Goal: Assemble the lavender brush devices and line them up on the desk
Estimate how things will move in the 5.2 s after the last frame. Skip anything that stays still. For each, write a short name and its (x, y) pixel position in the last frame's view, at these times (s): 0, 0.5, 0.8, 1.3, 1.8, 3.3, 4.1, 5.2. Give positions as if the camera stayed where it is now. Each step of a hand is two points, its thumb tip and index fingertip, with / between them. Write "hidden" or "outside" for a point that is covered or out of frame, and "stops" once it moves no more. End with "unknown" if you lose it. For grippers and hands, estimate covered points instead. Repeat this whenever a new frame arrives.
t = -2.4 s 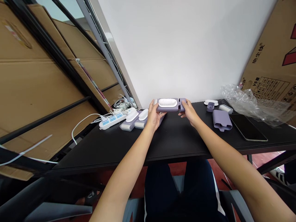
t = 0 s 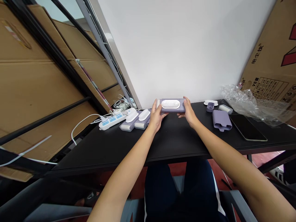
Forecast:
lavender device with white brush: (170, 105) (171, 106) (170, 110) (175, 115) (173, 115) (167, 116) stops
lavender end cap: (182, 105) (183, 108) (179, 117) (180, 122) (174, 122) (163, 124) stops
lavender ribbed housing: (222, 120) (222, 120) (222, 120) (222, 120) (222, 120) (222, 120) (186, 111) (162, 107)
white roller insert: (226, 109) (226, 109) (226, 109) (226, 109) (226, 109) (226, 109) hidden (213, 111)
clear plastic roller cover: (226, 109) (226, 109) (226, 109) (226, 109) (226, 109) (226, 109) hidden (214, 112)
left hand: (161, 104)/(156, 97) (161, 104)/(156, 99) (160, 103)/(155, 100) (166, 107)/(164, 102) (174, 116)/(175, 111) (175, 118)/(176, 114) (180, 119)/(179, 102) (170, 111)/(162, 96)
right hand: (184, 100)/(182, 96) (182, 101)/(180, 103) (176, 106)/(175, 109) (176, 109)/(174, 113) (176, 114)/(175, 113) (193, 107)/(197, 104) (183, 99)/(182, 103) (210, 105)/(211, 100)

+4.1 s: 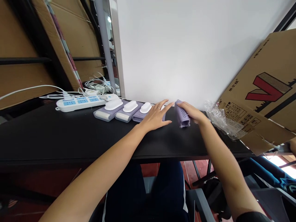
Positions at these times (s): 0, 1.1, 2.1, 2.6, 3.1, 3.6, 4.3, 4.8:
lavender ribbed housing: (182, 115) (163, 105) (163, 106) (163, 108) (154, 101) (154, 103) (157, 105) (158, 105)
white roller insert: hidden (197, 121) (191, 122) (181, 102) (173, 108) (161, 113) (161, 116) (161, 117)
left hand: (170, 121)/(174, 104) (162, 110)/(159, 94) (160, 112)/(159, 96) (162, 113)/(162, 98) (144, 92)/(141, 94) stops
right hand: (178, 103)/(175, 106) (195, 114)/(196, 111) (188, 121)/(190, 121) (181, 102)/(182, 98) (173, 107)/(174, 107) (162, 113)/(162, 110) (161, 112)/(161, 119) (160, 114)/(163, 119)

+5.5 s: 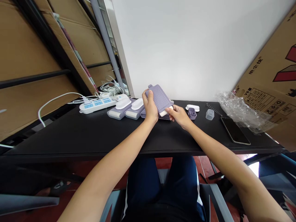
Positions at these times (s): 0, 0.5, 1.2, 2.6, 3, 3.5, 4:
lavender ribbed housing: (160, 99) (162, 99) (152, 97) (165, 99) (166, 99) (166, 96) (160, 102)
white roller insert: (166, 112) (168, 111) (161, 105) (177, 105) (178, 105) (177, 102) (164, 113)
clear plastic roller cover: (210, 115) (210, 115) (208, 115) (179, 105) (181, 105) (180, 103) (167, 114)
left hand: (149, 90)/(151, 91) (152, 90)/(152, 91) (147, 88)/(143, 91) (162, 93)/(156, 95) (163, 93)/(158, 95) (163, 92)/(161, 94) (154, 89)/(162, 94)
right hand: (165, 108)/(170, 113) (168, 106)/(173, 113) (205, 110)/(207, 106) (178, 104)/(179, 98) (179, 103)/(179, 99) (174, 106)/(178, 97) (187, 102)/(184, 102)

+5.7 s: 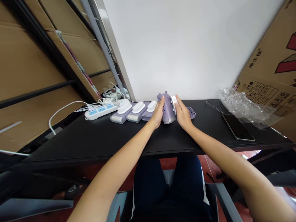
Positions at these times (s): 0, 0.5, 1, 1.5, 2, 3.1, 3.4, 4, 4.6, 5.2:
lavender ribbed housing: (167, 109) (170, 110) (170, 111) (170, 111) (169, 112) (158, 103) (160, 105) (152, 102) (168, 119) (168, 119)
white roller insert: hidden hidden hidden hidden hidden (162, 114) (163, 114) (157, 110) (167, 126) (167, 126)
clear plastic roller cover: (169, 121) (171, 123) (171, 123) (171, 124) (170, 124) (162, 114) (163, 115) (157, 111) (167, 126) (167, 126)
white oval brush head: (174, 104) (176, 104) (175, 104) (176, 105) (176, 108) (159, 98) (159, 98) (151, 97) (168, 115) hidden
small lavender spring plate: (191, 111) (191, 111) (191, 111) hidden hidden (189, 110) (189, 109) (192, 103) (189, 106) (174, 107)
right hand: (176, 103)/(175, 95) (177, 103)/(176, 95) (177, 103)/(177, 93) (176, 104)/(175, 98) (176, 102)/(176, 103) (191, 111)/(193, 110) (192, 109)/(192, 110) (194, 103)/(195, 106) (191, 106)/(191, 108) (174, 108)/(175, 108)

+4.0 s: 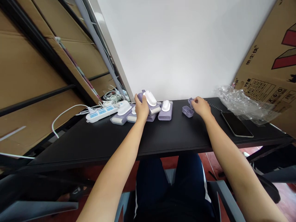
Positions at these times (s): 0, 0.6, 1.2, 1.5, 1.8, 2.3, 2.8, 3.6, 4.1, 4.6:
lavender ribbed housing: (149, 103) (166, 118) stops
white roller insert: (156, 110) (166, 125) stops
clear plastic roller cover: (156, 111) (166, 126) stops
white oval brush head: (150, 98) (167, 115) hidden hidden hidden hidden hidden hidden hidden hidden
small lavender spring plate: (191, 102) (188, 105) (172, 106) (161, 101) (162, 102) (166, 103) (169, 103) (171, 104) stops
metal coil spring: (215, 107) (215, 107) (215, 107) (207, 104) (202, 102) (171, 104) (172, 105) (174, 105) stops
left hand: (144, 95)/(139, 93) (152, 102)/(151, 99) (172, 106)/(172, 108) (161, 98)/(162, 101) (162, 99)/(159, 99) (163, 102)/(164, 99) (168, 106)/(170, 100) (168, 106)/(173, 101) stops
right hand: (192, 102)/(193, 105) (189, 105)/(190, 107) (172, 107)/(174, 108) (201, 101)/(202, 97) (202, 104)/(203, 103) (170, 108)/(171, 104) (170, 109)/(172, 109) (171, 107)/(173, 109) stops

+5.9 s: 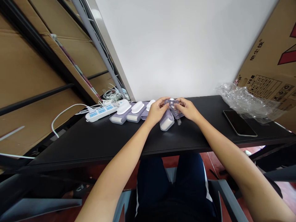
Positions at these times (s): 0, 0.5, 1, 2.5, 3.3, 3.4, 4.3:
lavender end cap: hidden hidden hidden (191, 109) (190, 108) (190, 105) (187, 97)
small lavender spring plate: (168, 102) (168, 103) hidden hidden (157, 96) (157, 96) (160, 98)
metal coil spring: (176, 112) (175, 109) (175, 108) hidden (170, 100) stops
right hand: (174, 105)/(173, 104) (174, 104)/(175, 108) (175, 105)/(176, 108) (188, 108)/(192, 105) (190, 110)/(192, 106) (189, 107)/(192, 103) (190, 96)/(187, 96)

